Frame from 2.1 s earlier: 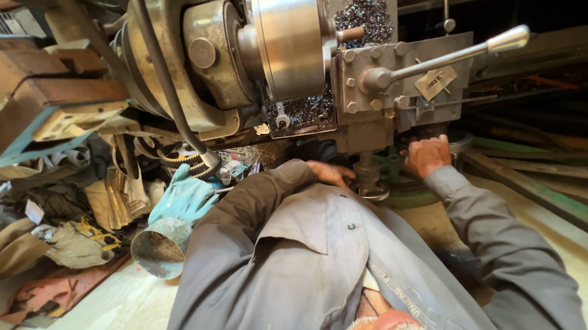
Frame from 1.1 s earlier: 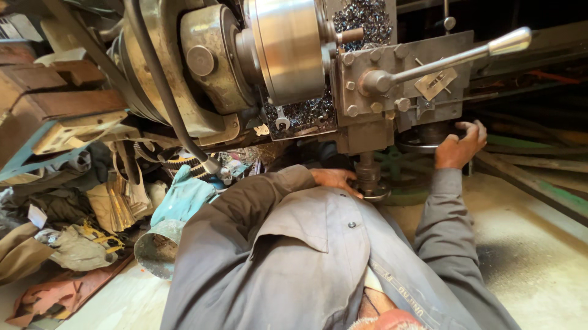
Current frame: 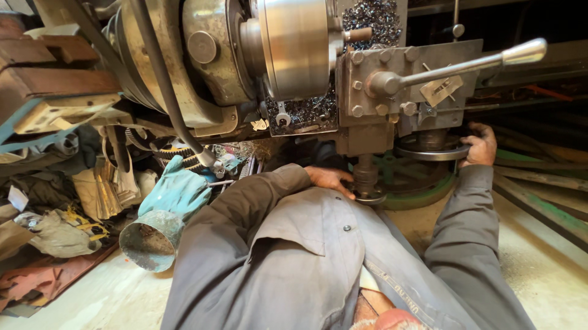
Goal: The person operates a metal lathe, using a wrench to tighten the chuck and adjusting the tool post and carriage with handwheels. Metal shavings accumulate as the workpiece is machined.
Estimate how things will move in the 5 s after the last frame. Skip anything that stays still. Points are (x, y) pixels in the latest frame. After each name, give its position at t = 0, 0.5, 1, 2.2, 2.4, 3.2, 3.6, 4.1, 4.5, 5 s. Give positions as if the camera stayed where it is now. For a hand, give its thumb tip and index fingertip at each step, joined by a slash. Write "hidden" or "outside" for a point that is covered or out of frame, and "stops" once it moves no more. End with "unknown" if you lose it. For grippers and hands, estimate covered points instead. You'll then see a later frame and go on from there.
left hand: (352, 200)/(357, 187) (358, 203)/(351, 190) (348, 200)/(351, 189) (350, 201)/(352, 193) (350, 201)/(354, 193) (350, 201)/(355, 190) (359, 204)/(353, 193) (348, 201)/(351, 191) (349, 203)/(353, 194) (353, 203)/(350, 198)
right hand: (463, 130)/(469, 112) (422, 157)/(433, 151) (399, 152)/(409, 157) (463, 138)/(486, 129) (461, 137)/(473, 130) (458, 127)/(451, 127) (428, 153)/(444, 144) (395, 152)/(407, 157) (400, 143)/(402, 151) (449, 140)/(488, 136)

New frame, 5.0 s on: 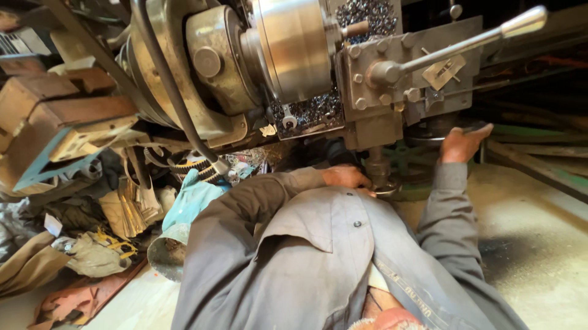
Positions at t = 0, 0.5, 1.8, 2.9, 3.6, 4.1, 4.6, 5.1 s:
left hand: (370, 197)/(366, 192) (366, 197)/(368, 187) (368, 196)/(368, 191) (374, 197)/(369, 193) (369, 192)/(375, 178) (378, 194)/(371, 179) (374, 193)/(373, 182) (372, 193)/(375, 182)
right hand: (461, 122)/(502, 114) (473, 114)/(473, 111) (413, 144)/(428, 144) (471, 118)/(504, 108) (473, 111)/(468, 111) (448, 137)/(464, 119) (423, 143)/(443, 141) (416, 139)/(423, 144)

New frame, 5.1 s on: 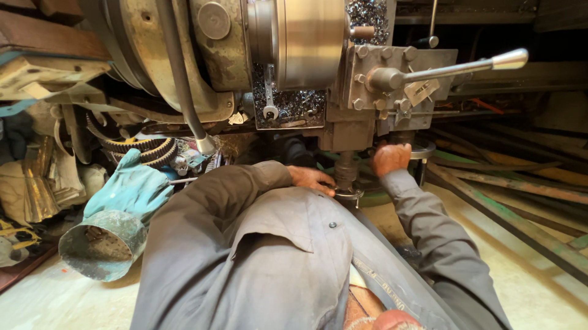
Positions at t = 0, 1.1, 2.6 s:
right hand: (376, 151)/(381, 156) (423, 138)/(433, 132) (398, 157)/(410, 149)

